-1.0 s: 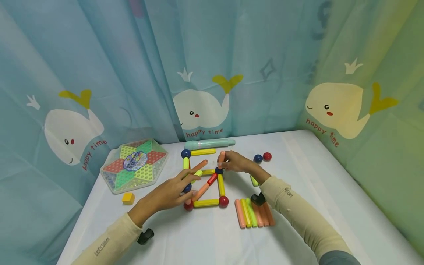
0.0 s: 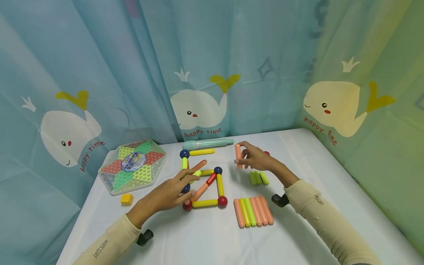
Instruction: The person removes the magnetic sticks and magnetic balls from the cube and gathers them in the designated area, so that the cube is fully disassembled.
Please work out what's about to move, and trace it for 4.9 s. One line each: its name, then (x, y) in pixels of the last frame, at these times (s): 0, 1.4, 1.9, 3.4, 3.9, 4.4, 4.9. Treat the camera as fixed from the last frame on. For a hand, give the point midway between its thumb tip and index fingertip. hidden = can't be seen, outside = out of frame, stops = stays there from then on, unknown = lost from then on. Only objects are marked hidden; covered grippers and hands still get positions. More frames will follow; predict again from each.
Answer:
long pink magnetic stick: (239, 156) (273, 209) stops
long yellow magnetic stick: (202, 152) (202, 152) (202, 152) (203, 148) (240, 156) (281, 186) (285, 210)
right hand: (243, 155) (276, 203) (269, 178) (204, 152) (241, 159) (279, 180) (284, 199)

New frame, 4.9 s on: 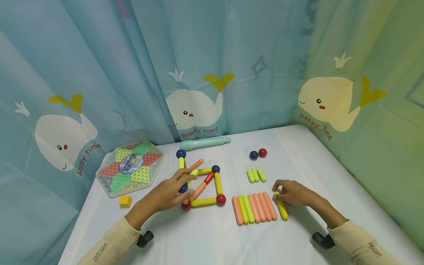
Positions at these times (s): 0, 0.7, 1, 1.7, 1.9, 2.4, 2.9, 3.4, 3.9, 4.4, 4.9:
short lime-green magnetic stick: (193, 174) (193, 174) (193, 174) (193, 174) (193, 174) (192, 176) (191, 177) (195, 176) (217, 175) (266, 175) (270, 174)
left hand: (204, 186) (203, 186) (204, 183) (197, 180) (198, 182) (191, 153) (197, 153) stops
right hand: (281, 195) (273, 183) (238, 177) (201, 176) (201, 176) (197, 178) (195, 184) (194, 183) (218, 177) (271, 177) (273, 173)

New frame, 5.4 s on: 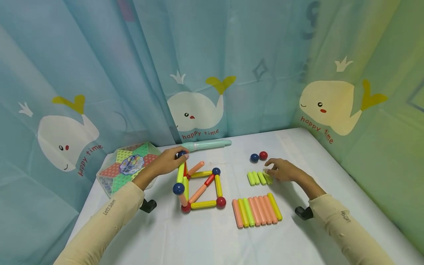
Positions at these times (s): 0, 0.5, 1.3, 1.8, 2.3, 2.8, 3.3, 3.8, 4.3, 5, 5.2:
long pink magnetic stick: (196, 168) (196, 168) (190, 167) (192, 169) (208, 154) (252, 165) (278, 188) (280, 202) (275, 202) (269, 199) (269, 199)
right hand: (273, 170) (224, 160) (197, 170) (197, 173) (214, 158) (258, 169) (285, 190) (286, 196) (283, 196) (285, 195) (283, 191)

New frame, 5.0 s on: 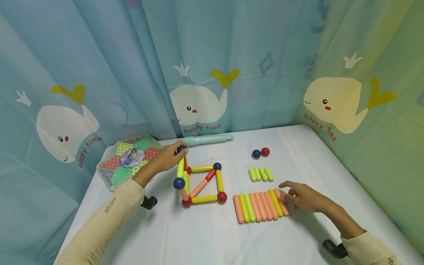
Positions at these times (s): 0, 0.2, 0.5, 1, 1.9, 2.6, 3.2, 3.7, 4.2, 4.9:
magnetic stick-and-ball cube frame: (200, 181) (200, 181) (200, 181) (200, 181) (193, 180) (188, 180) (191, 181) (196, 182) stops
blue magnetic ball: (179, 183) (179, 183) (179, 183) (179, 183) (184, 184) (194, 184) (207, 174) (214, 170) stops
long pink magnetic stick: (184, 194) (184, 194) (184, 194) (184, 194) (188, 195) (197, 194) (208, 188) (216, 185) stops
left hand: (197, 150) (197, 150) (197, 150) (196, 150) (185, 152) (179, 176) (185, 182) (191, 192) (192, 194) (192, 189)
right hand: (287, 193) (285, 189) (269, 182) (241, 188) (230, 180) (207, 185) (213, 177) (216, 173) (214, 175) (212, 175)

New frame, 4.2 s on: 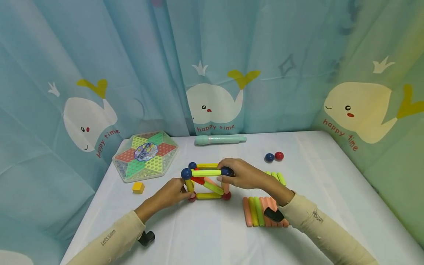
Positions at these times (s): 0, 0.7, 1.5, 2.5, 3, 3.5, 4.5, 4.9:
blue magnetic ball: (227, 172) (226, 173) (226, 172) (229, 171) (231, 172) (237, 169) (296, 154) (291, 154)
right hand: (225, 176) (223, 176) (221, 175) (226, 174) (231, 177) (237, 173) (301, 155) (296, 156)

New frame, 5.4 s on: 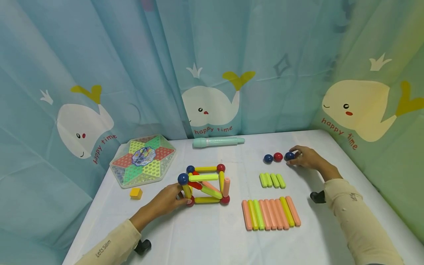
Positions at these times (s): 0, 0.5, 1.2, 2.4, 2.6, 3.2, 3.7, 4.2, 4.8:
long pink magnetic stick: (227, 187) (227, 187) (227, 187) (250, 183) (272, 186) (306, 207) (300, 209) (297, 207) (297, 207)
right hand: (297, 158) (301, 160) (257, 180) (254, 193) (277, 187) (309, 203) (307, 198) (259, 174) (202, 184)

